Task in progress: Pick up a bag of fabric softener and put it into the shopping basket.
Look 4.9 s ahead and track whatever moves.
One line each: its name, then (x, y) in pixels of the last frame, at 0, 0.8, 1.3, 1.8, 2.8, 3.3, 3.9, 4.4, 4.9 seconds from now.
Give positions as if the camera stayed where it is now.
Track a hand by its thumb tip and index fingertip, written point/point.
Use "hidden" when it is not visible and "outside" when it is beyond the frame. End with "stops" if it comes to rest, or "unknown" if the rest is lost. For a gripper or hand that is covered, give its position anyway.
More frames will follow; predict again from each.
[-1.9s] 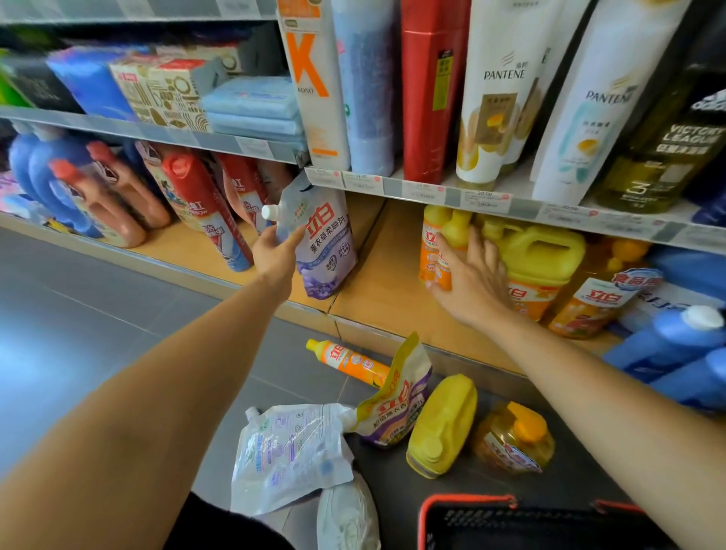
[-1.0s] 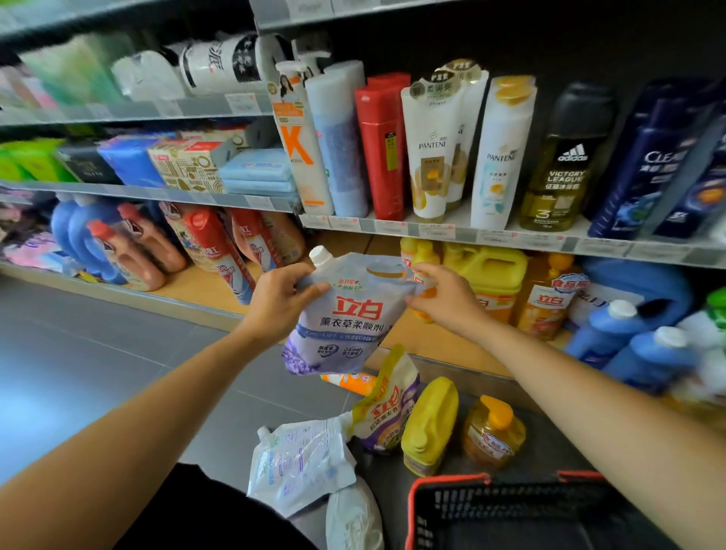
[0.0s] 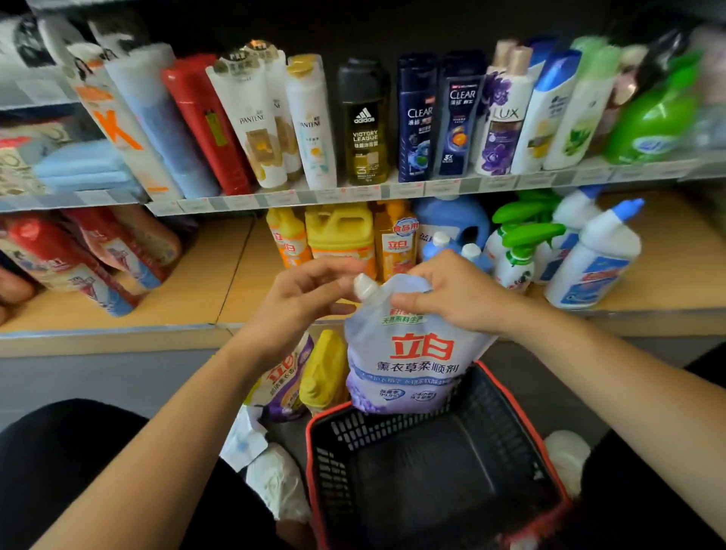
lavender fabric softener pouch: (414, 346) (463, 369) (459, 369) (461, 372) (456, 370) stops
left hand: (351, 282)/(362, 269) (399, 280)/(391, 322) (386, 284)/(407, 284) (403, 309)/(409, 300) (381, 312)/(404, 294) (403, 303)/(398, 308) (390, 306)/(396, 302) (391, 311)/(407, 292) (401, 307)/(402, 292)
right hand: (391, 299)/(424, 307) (424, 320)/(472, 322) (432, 320)/(476, 329) (433, 325)/(462, 340) (429, 320)/(458, 333) (426, 322)/(449, 332) (428, 320)/(466, 335) (427, 322)/(460, 338) (425, 324)/(458, 341)

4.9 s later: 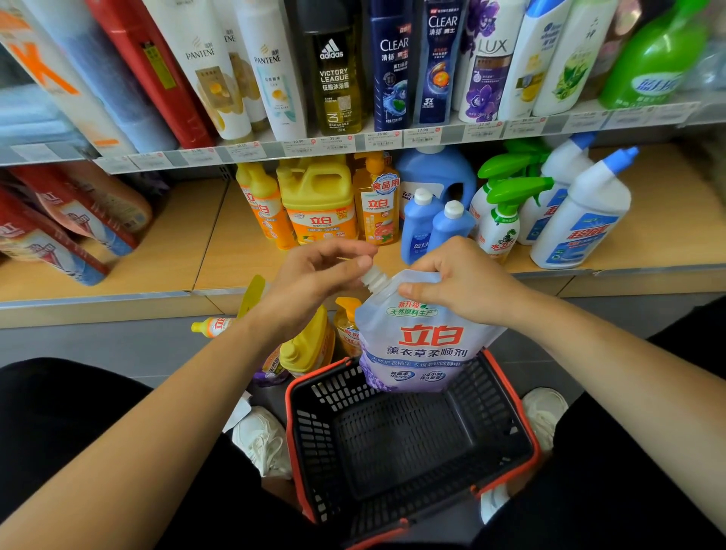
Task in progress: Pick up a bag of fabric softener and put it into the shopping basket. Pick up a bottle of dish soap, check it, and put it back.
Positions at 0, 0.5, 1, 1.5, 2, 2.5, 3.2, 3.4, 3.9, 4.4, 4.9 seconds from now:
lavender fabric softener pouch: (423, 333) (422, 334) (423, 335) (423, 335) (437, 299) (408, 353) (394, 422) (393, 407) stops
yellow, white and purple detergent pouch: (268, 361) (268, 361) (268, 361) (268, 361) (268, 361) (268, 361) (268, 361) (268, 361) (235, 317) (255, 324) (250, 329)
slim yellow-orange dish soap bottle: (269, 209) (269, 209) (269, 209) (269, 209) (269, 209) (269, 209) (269, 209) (269, 209) (269, 209) (269, 209) (258, 221)
left hand: (370, 267)/(373, 252) (349, 278)/(371, 253) (366, 282)/(372, 264) (367, 284)/(378, 258) (365, 311)/(362, 320) (328, 369)/(318, 377) (338, 445)/(346, 424) (332, 415)/(333, 411) (255, 310)/(245, 300) (282, 352)/(284, 334) (267, 326)/(271, 330)
right hand: (398, 285)/(431, 301) (397, 284)/(434, 301) (395, 288)/(425, 303) (396, 287)/(427, 305) (455, 235)/(450, 244) (460, 305)/(466, 320) (431, 396)/(434, 382) (425, 372)/(421, 361) (330, 306)/(328, 292) (267, 237)/(278, 199) (236, 200)/(247, 197)

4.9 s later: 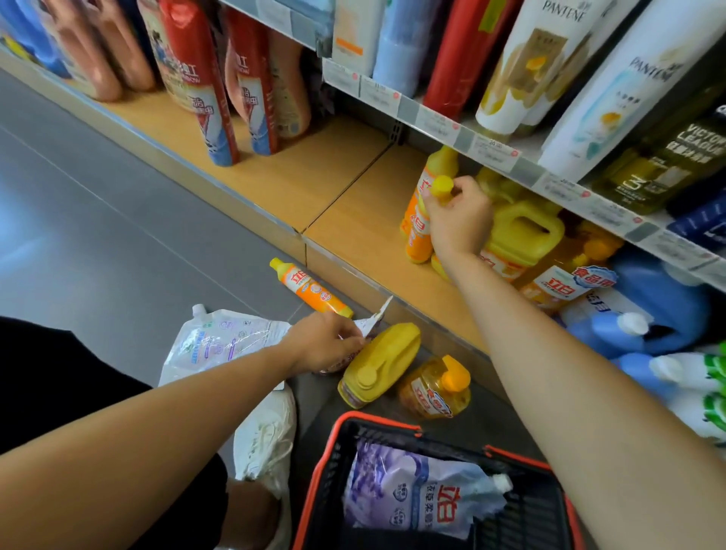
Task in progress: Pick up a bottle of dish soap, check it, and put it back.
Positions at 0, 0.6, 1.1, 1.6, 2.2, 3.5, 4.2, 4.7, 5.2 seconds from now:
yellow, white and purple detergent pouch: (354, 338) (384, 403) stops
slim yellow-orange dish soap bottle: (427, 222) (490, 272) (540, 385) (541, 429) (545, 451) (574, 487) (573, 468) (522, 323) (566, 342)
left hand: (363, 336)/(361, 339) (477, 335)/(472, 247) (500, 442)/(535, 353) (506, 482)/(537, 399) (546, 513)/(548, 425) (582, 535)/(576, 453) (602, 518)/(593, 446) (558, 354)/(540, 315) (522, 334)/(497, 355)
right hand: (425, 190)/(439, 194) (557, 233)/(556, 230) (671, 392)/(678, 379) (674, 426)/(683, 425) (692, 419)/(688, 383) outside (697, 434)/(723, 355) (514, 508)/(518, 427) (635, 439)/(688, 392)

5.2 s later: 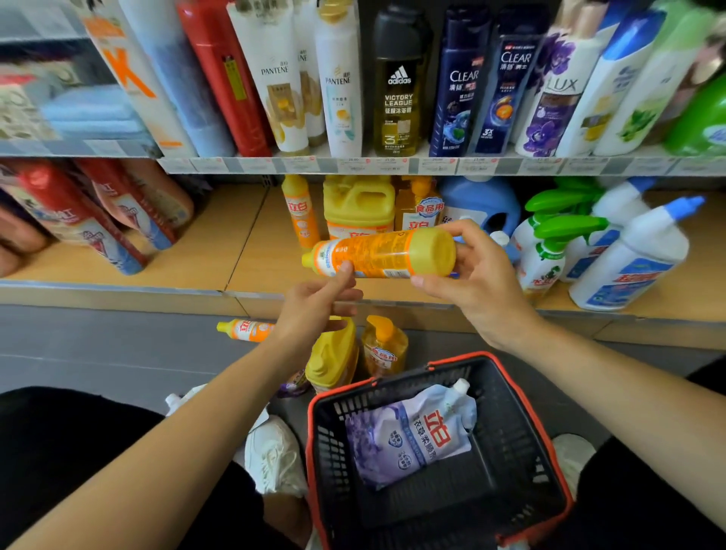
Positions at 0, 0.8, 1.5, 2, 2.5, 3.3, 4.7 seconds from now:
slim yellow-orange dish soap bottle: (380, 254) (395, 286) (395, 296) (398, 308) (389, 302) (344, 262) (241, 238)
slim yellow-orange dish soap bottle: (301, 211) (301, 211) (301, 211) (301, 211) (301, 211) (301, 211) (281, 206)
left hand: (350, 264)/(360, 288) (404, 321)/(386, 273) (392, 329)/(378, 282) (399, 344)/(382, 302) (398, 336)/(381, 293) (331, 258)/(333, 253) (258, 243)/(238, 241)
right hand: (411, 282)/(429, 242) (407, 286)/(407, 231) (428, 298)/(407, 269) (414, 292)/(420, 270) (422, 267)/(406, 254) (400, 330)/(393, 291) (288, 239)/(301, 211)

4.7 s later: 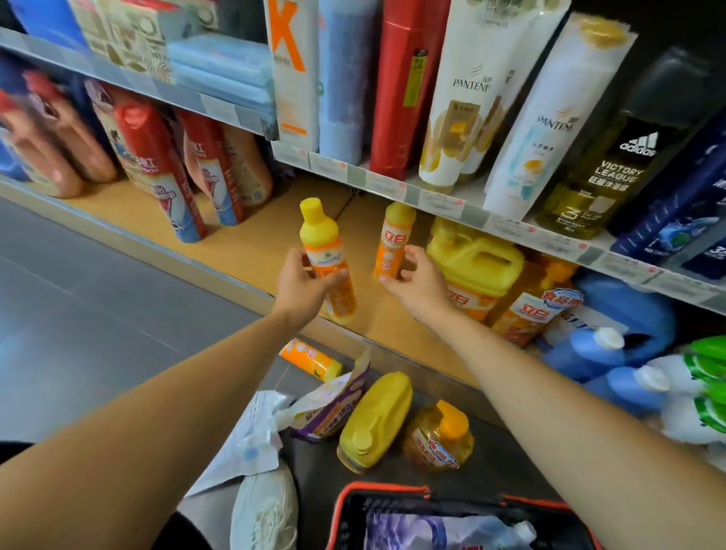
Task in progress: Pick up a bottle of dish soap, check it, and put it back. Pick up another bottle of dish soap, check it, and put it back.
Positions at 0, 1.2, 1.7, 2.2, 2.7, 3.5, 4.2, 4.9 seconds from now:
slim yellow-orange dish soap bottle: (328, 260) (369, 256) (391, 254) stops
slim yellow-orange dish soap bottle: (392, 242) (428, 294) (496, 329) outside outside outside outside outside
left hand: (344, 271)/(321, 258) (377, 272)/(364, 248) (411, 293)/(409, 283) (575, 340)/(588, 300) (613, 377)/(610, 335) (576, 383)/(577, 326) (568, 364)/(589, 344) (570, 353)/(573, 329)
right hand: (378, 277)/(400, 247) (411, 309)/(429, 274) (453, 326)/(469, 289) (570, 435)/(539, 387) (583, 485)/(577, 423) (573, 475)/(555, 416) (555, 471)/(581, 419) (568, 479)/(556, 415)

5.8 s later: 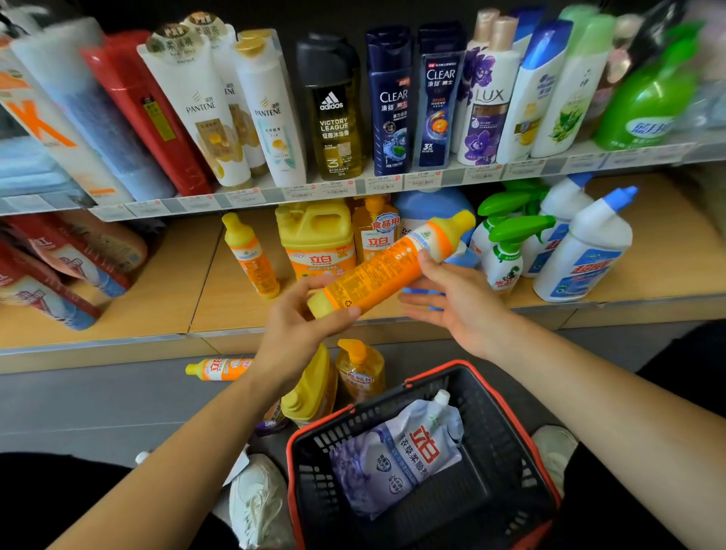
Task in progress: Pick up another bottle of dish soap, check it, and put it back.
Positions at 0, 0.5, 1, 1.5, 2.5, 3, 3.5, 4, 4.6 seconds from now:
slim yellow-orange dish soap bottle: (391, 268) (376, 323) (364, 317) (376, 320) (373, 323) (375, 323) (371, 292) (305, 294) (273, 297)
left hand: (356, 313)/(339, 284) (373, 320)/(356, 270) (348, 282)/(347, 275) (341, 293)/(339, 273) (341, 298)/(347, 269) (333, 298)/(328, 280) (346, 362)/(344, 342) (256, 283)/(264, 282) (265, 285)/(251, 270)
right hand: (416, 255)/(407, 270) (366, 348)/(358, 290) (354, 349)/(357, 283) (367, 329)/(368, 282) (365, 327)/(362, 281) (370, 316)/(369, 286) (384, 269)/(419, 209) (364, 304)/(374, 293) (337, 334)/(327, 353)

